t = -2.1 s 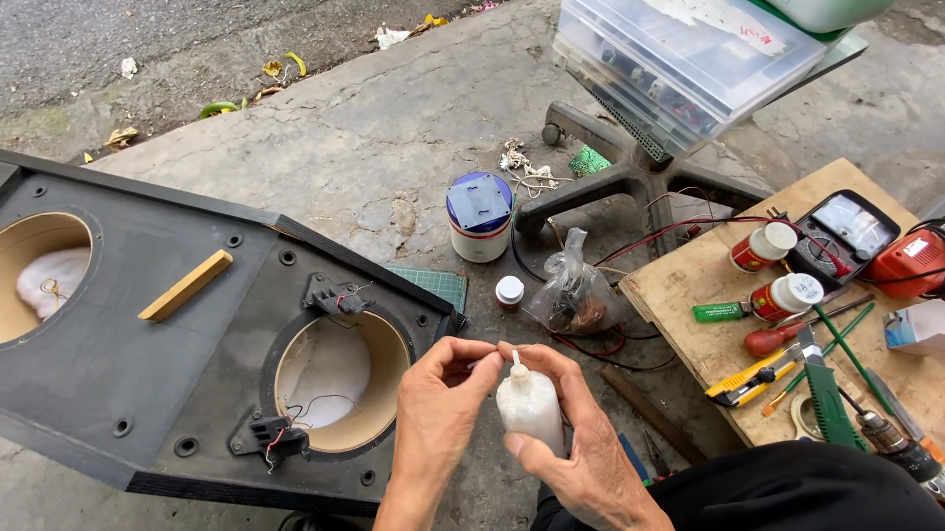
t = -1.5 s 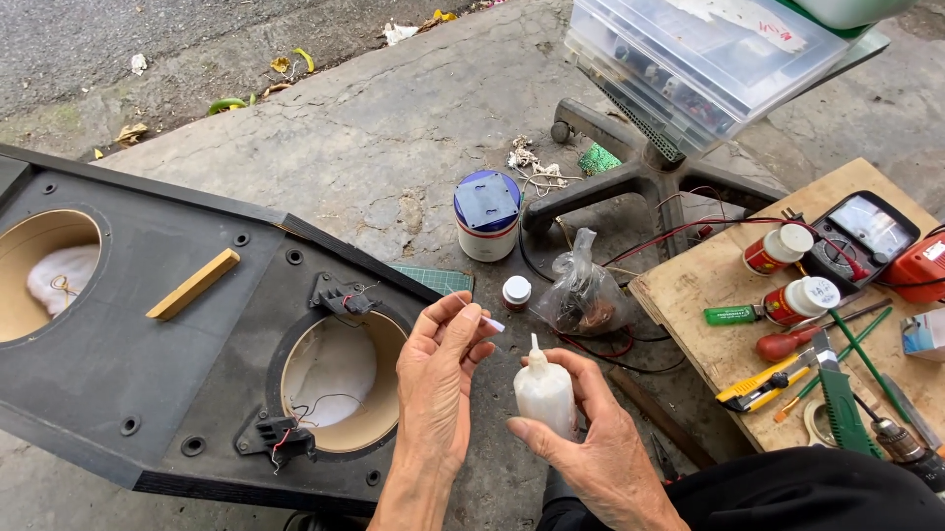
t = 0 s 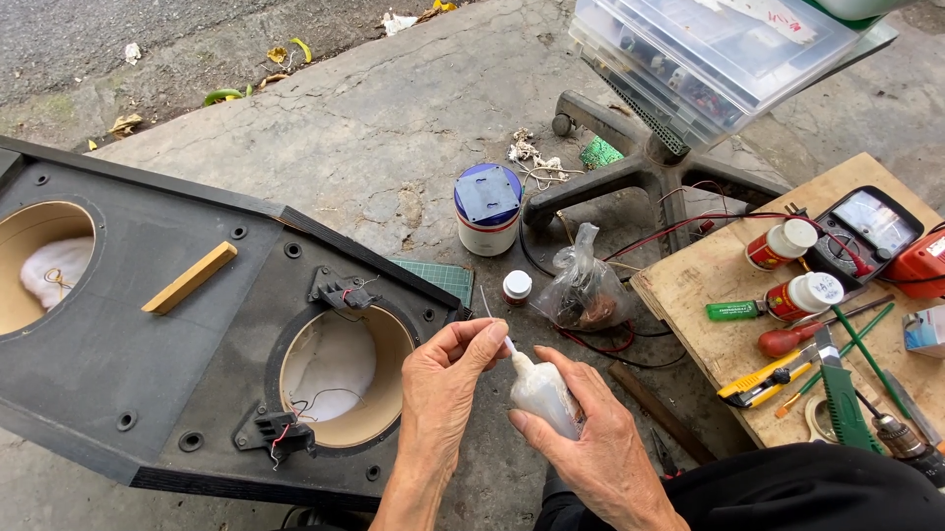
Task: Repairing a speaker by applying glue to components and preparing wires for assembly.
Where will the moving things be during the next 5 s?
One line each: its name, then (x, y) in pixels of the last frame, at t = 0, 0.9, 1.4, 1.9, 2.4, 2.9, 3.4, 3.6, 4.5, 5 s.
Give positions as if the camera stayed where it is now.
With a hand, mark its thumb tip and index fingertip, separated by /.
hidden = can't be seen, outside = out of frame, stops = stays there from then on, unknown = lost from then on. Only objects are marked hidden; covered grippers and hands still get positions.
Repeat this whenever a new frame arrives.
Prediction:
white plastic glue bottle: (543, 398) (550, 397) (559, 436) (540, 412) (523, 438) (565, 478) (556, 468) (554, 468) (571, 477) (579, 402)
thin glue applicator tip: (502, 335) (514, 336) (508, 335) (514, 327) (521, 348) (588, 372) (583, 365) (584, 364) (601, 370) (573, 317)
left hand: (501, 328)/(506, 326) (517, 334)/(525, 342) (512, 345)/(536, 360) (514, 335)/(527, 327) (523, 330)/(537, 335) (588, 346)/(610, 370) (584, 347)/(592, 363) (586, 351)/(593, 370) (602, 367)/(611, 385) (571, 289)/(579, 299)
right hand: (517, 419)/(534, 352) (523, 413)/(543, 349) (573, 405)/(512, 398) (529, 409)/(540, 358) (575, 418)/(570, 379) (596, 335)/(591, 345) (600, 340)/(588, 342) (599, 341)/(594, 342) (619, 308)/(613, 317) (651, 330)/(609, 335)

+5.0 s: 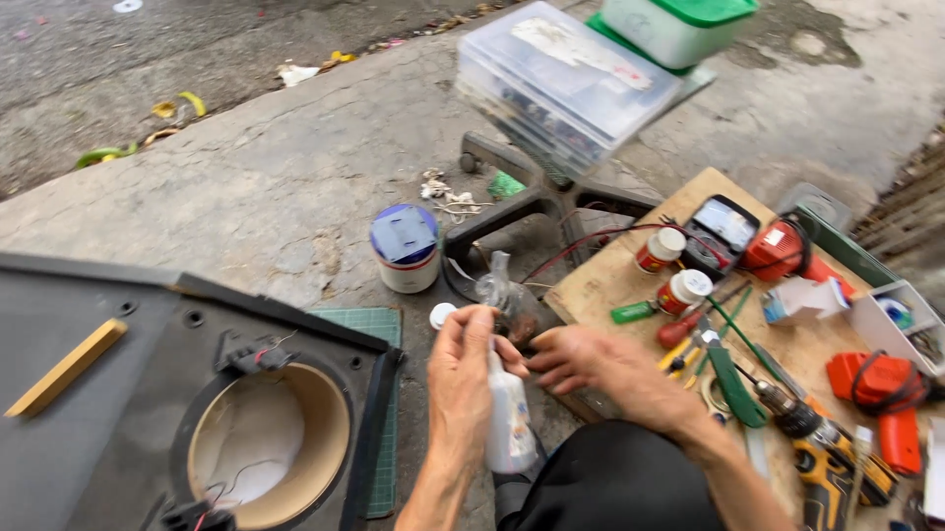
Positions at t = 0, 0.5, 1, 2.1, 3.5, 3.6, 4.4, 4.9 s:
white plastic glue bottle: (508, 419) (555, 405) (613, 366) (580, 365) (581, 374) (582, 375) (589, 402) (585, 401)
thin glue applicator tip: (492, 339) (562, 339) (631, 324) (592, 309) (595, 345) (594, 345) (604, 356) (601, 357)
yellow utility knife: (682, 351) (682, 351) (682, 351) (682, 351) (682, 351) (667, 363) (644, 388) (627, 387)
green utility knife: (732, 383) (732, 383) (732, 383) (732, 383) (752, 372) (732, 404) stops
left hand: (486, 314)/(496, 322) (567, 266)/(567, 263) (646, 364)/(629, 343) (608, 361)/(591, 330) (602, 374)/(594, 339) (602, 374)/(595, 337) (609, 377)/(607, 343) (606, 375)/(604, 343)
right hand: (560, 340)/(528, 351) (562, 420)/(549, 387) (615, 383)/(607, 359) outside (666, 355)/(696, 346) (652, 356)/(691, 340) (632, 411)/(648, 371) (613, 407)/(631, 367)

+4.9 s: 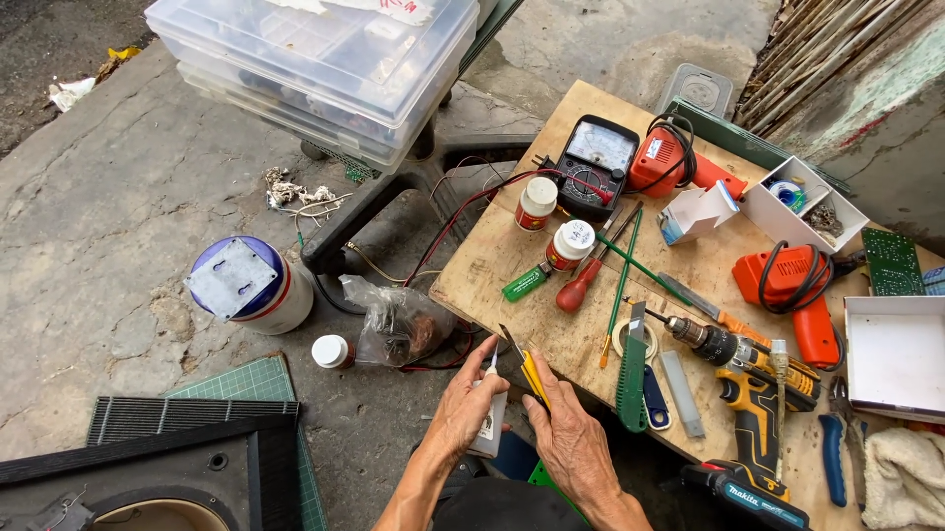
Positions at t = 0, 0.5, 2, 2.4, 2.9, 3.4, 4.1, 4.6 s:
white plastic glue bottle: (489, 414) (488, 413) (489, 426) (494, 426) (467, 419) (444, 446) (392, 434) (478, 403)
thin glue applicator tip: (495, 357) (494, 356) (492, 366) (495, 365) (479, 361) (459, 387) (378, 382) (461, 353)
yellow utility knife: (533, 376) (530, 376) (521, 371) (587, 371) (587, 424) (526, 395) (615, 344) (615, 344)
left hand: (500, 382)/(498, 335) (500, 382)/(497, 334) (502, 396)/(494, 342) (502, 399)/(500, 343) (495, 407)/(485, 336) (484, 444)/(461, 366) (402, 425)/(395, 383) (416, 457)/(394, 412)
right hand: (524, 404)/(534, 350) (522, 404)/(532, 352) (513, 405)/(526, 353) (572, 386)/(590, 338) (569, 391)/(569, 334) (470, 371)/(465, 365) (497, 408)/(492, 352) (457, 437)/(472, 385)

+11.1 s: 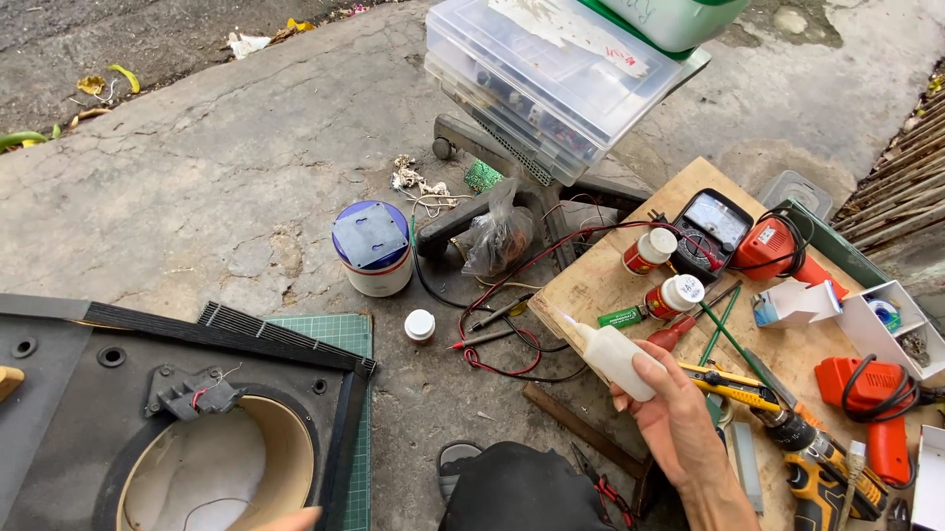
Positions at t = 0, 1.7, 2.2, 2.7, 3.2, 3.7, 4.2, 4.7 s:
white plastic glue bottle: (620, 361) (607, 342) (612, 353) (600, 355) (602, 365) (596, 356) (599, 362) (548, 399)
thin glue applicator tip: (570, 320) (566, 318) (572, 325) (564, 325) (566, 333) (561, 326) (565, 330) (524, 338)
right hand: (638, 358)/(626, 343) (600, 352)/(620, 329) (600, 362)/(624, 343) (590, 359)/(614, 347) (592, 368)/(618, 359) (586, 360)/(612, 352) (590, 365)/(614, 356) (549, 419)/(556, 389)

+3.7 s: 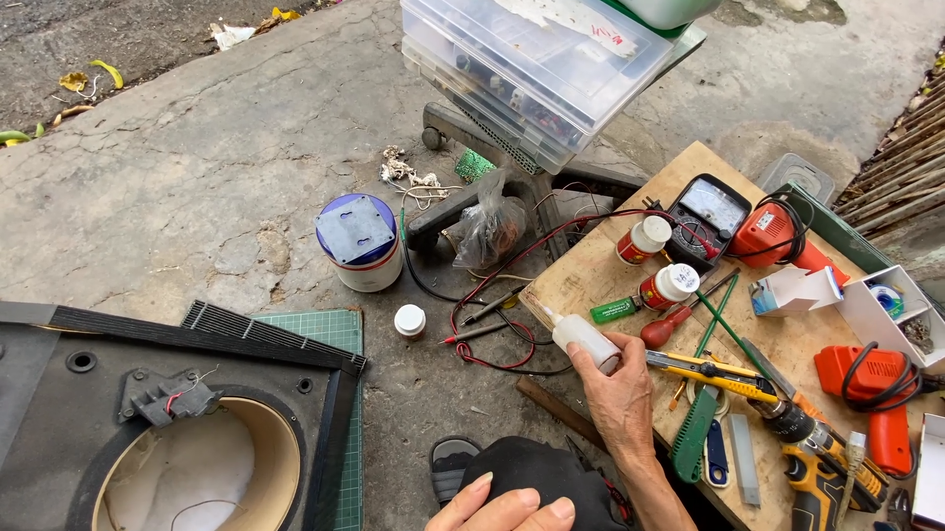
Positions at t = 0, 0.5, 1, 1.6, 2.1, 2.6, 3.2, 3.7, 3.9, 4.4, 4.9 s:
white plastic glue bottle: (586, 344) (589, 349) (537, 388) (481, 400) (473, 423) (467, 412) stops
thin glue applicator tip: (551, 314) (554, 318) (512, 327) (471, 354) (464, 375) (456, 369) stops
hammer with wooden handle: (567, 416) (567, 416) (567, 416) (567, 416) (567, 416) (594, 415) (699, 333) (593, 252) (601, 253) (611, 279) (574, 332)
left hand: outside/(572, 502) outside/(576, 506) (533, 394)/(508, 370) (504, 409)/(465, 388) (494, 430)/(455, 406) (487, 422)/(451, 398) stops
right hand: (576, 348)/(603, 339) (580, 352)/(606, 344) (539, 409)/(547, 378) (728, 451)/(729, 440) (634, 439)/(622, 463) (615, 463)/(618, 435) (608, 387)/(622, 387) (562, 289)/(586, 259) (563, 287)/(587, 272) (569, 328)/(584, 328) (562, 375)/(569, 325)

